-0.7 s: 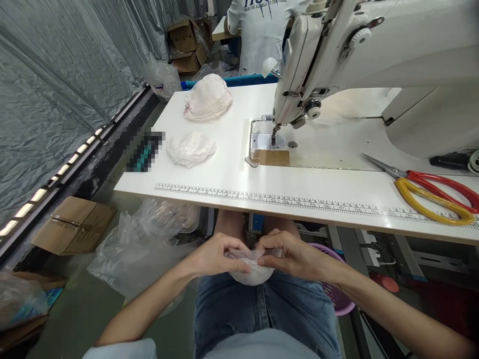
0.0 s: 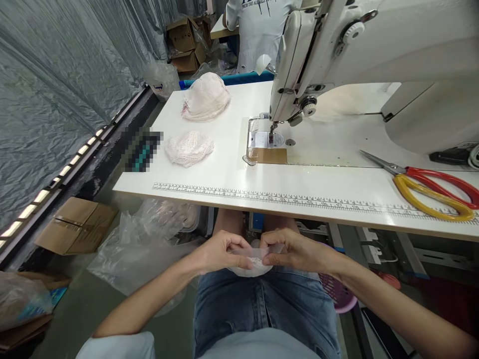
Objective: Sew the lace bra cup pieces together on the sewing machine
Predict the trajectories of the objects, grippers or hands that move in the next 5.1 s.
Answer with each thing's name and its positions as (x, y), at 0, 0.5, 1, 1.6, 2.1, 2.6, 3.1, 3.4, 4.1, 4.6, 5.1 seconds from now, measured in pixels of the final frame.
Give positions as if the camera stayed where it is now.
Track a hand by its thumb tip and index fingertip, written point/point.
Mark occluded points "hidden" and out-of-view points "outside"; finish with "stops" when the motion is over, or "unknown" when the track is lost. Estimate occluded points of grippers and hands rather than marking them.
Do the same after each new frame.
pale pink lace bra cup piece: (253, 264) (254, 267) (254, 267) (256, 266) (267, 264) (258, 268) (265, 265) (266, 266) (264, 269) (262, 269) (283, 236)
left hand: (258, 268)/(257, 260) (254, 259)/(254, 260) (254, 256)/(253, 261) (254, 260)/(254, 260) (252, 272)/(256, 262) (251, 265)/(253, 260) (252, 274)/(255, 262) (251, 276)/(254, 264) (253, 275)/(253, 265) (252, 273)/(250, 265) (251, 251)/(244, 246)
right hand: (259, 261)/(266, 265) (269, 255)/(275, 266) (270, 261)/(275, 270) (274, 267)/(272, 268) (277, 258)/(282, 264) (262, 267)/(267, 272) (270, 268)/(270, 270) (272, 266)/(273, 273) (271, 275)/(276, 281) (271, 275)/(274, 277) (307, 210)/(309, 225)

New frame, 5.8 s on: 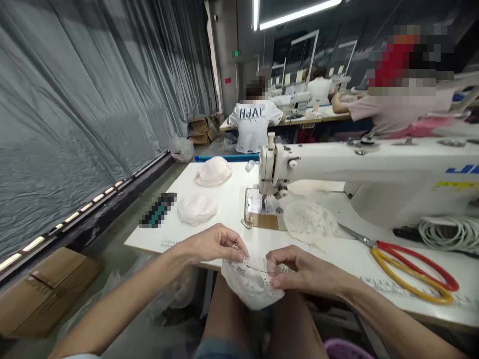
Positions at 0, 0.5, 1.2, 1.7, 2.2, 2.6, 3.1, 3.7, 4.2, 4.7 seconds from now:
pale pink lace bra cup piece: (253, 280) (264, 234) (260, 239) (260, 239) (265, 247) (259, 240) (258, 240) (262, 246) (270, 243) (262, 240)
left hand: (250, 262)/(252, 259) (245, 234)/(249, 243) (241, 258)/(247, 257) (241, 259)/(247, 260) (240, 257)/(246, 260) (241, 258)/(246, 260) (241, 258)/(245, 261) (239, 256)/(248, 261) (244, 239)/(255, 251) (251, 233)/(257, 241)
right hand: (269, 282)/(274, 279) (274, 257)/(279, 270) (259, 252)/(262, 260) (253, 246)/(251, 256) (311, 311)/(317, 333) (251, 250)/(251, 256) (252, 254)/(253, 262) (301, 282)/(312, 297) (284, 243)/(286, 252) (268, 235)/(263, 231)

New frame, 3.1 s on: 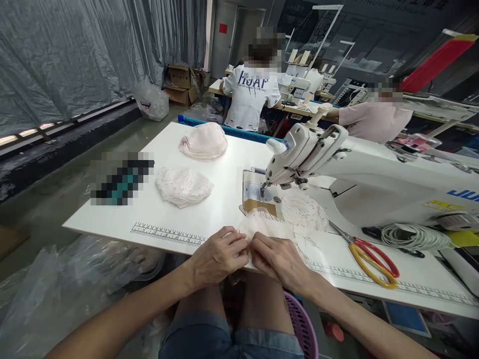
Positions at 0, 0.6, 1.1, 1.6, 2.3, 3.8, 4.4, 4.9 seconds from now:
pale pink lace bra cup piece: (266, 233) (269, 239) (278, 237) (266, 231) (276, 201) (278, 195) stops
left hand: (244, 251)/(246, 253) (243, 250)/(250, 254) (248, 230)/(259, 243) (256, 223)/(261, 232) (261, 193)/(268, 195) (265, 198)/(268, 202) (264, 199)/(271, 199) (260, 197)/(269, 199)
right hand: (257, 248)/(257, 256) (320, 286)/(325, 300) (297, 240)/(293, 248) (271, 226)/(265, 220) (282, 192)/(272, 194) (276, 212)/(268, 208) (277, 213)/(272, 200) (277, 218)/(271, 207)

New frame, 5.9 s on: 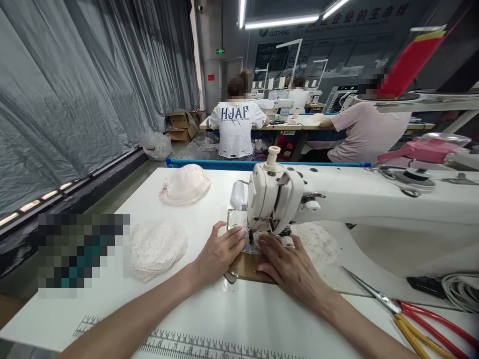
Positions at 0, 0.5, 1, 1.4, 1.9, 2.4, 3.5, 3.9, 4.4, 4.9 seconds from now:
pale pink lace bra cup piece: (263, 240) (259, 267) (237, 302) (239, 333) (239, 344) (246, 345) (246, 322) (248, 325) (247, 321) (245, 326)
left hand: (235, 245)/(250, 242) (225, 294)/(239, 301) outside outside outside (231, 357)/outside (234, 345)/outside (235, 346)/outside (233, 344)/outside outside
right hand: (259, 260)/(259, 249) (290, 296)/(277, 276) (247, 321)/(241, 331) (238, 348)/(234, 353) (266, 329)/(257, 347) outside outside outside outside outside

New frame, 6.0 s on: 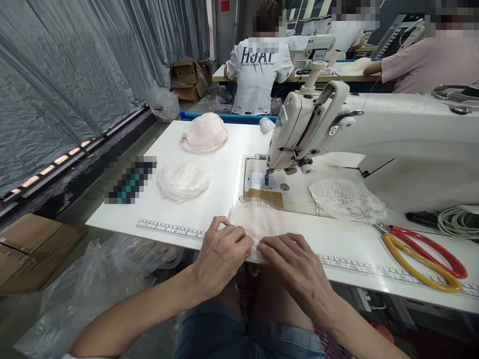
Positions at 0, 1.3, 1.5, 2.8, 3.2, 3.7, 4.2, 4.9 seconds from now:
pale pink lace bra cup piece: (256, 226) (263, 230) (264, 234) (263, 216) (264, 211) (270, 190) (268, 174) (267, 175)
left hand: (248, 241)/(247, 248) (254, 250)/(255, 252) (255, 253)/(256, 255) (252, 233)/(261, 235) (263, 237)/(268, 234) (262, 203)/(270, 204) (263, 181)/(271, 183) (257, 189)/(262, 192)
right hand: (271, 252)/(259, 252) (274, 271)/(261, 268) (279, 253)/(265, 243) (281, 244)/(266, 240) (278, 227)/(268, 225) (278, 183)/(274, 178) unknown

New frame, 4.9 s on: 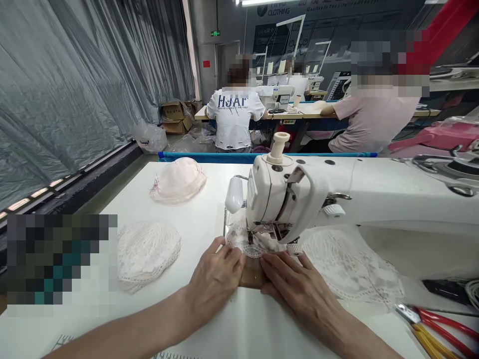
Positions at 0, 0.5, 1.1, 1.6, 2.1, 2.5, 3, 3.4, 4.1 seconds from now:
pale pink lace bra cup piece: (350, 262) (350, 262) (350, 262) (350, 262) (324, 253) (326, 261) hidden outside outside
pale pink lace bra cup piece: (247, 237) (247, 233) (231, 225) hidden hidden hidden outside outside outside
left hand: (235, 259)/(242, 262) (230, 249)/(242, 249) (216, 238)/(223, 245) unknown
right hand: (265, 276)/(262, 267) (267, 273)/(260, 254) (225, 264)/(222, 255) outside (376, 268)/(384, 261) (380, 278)/(371, 274) unknown

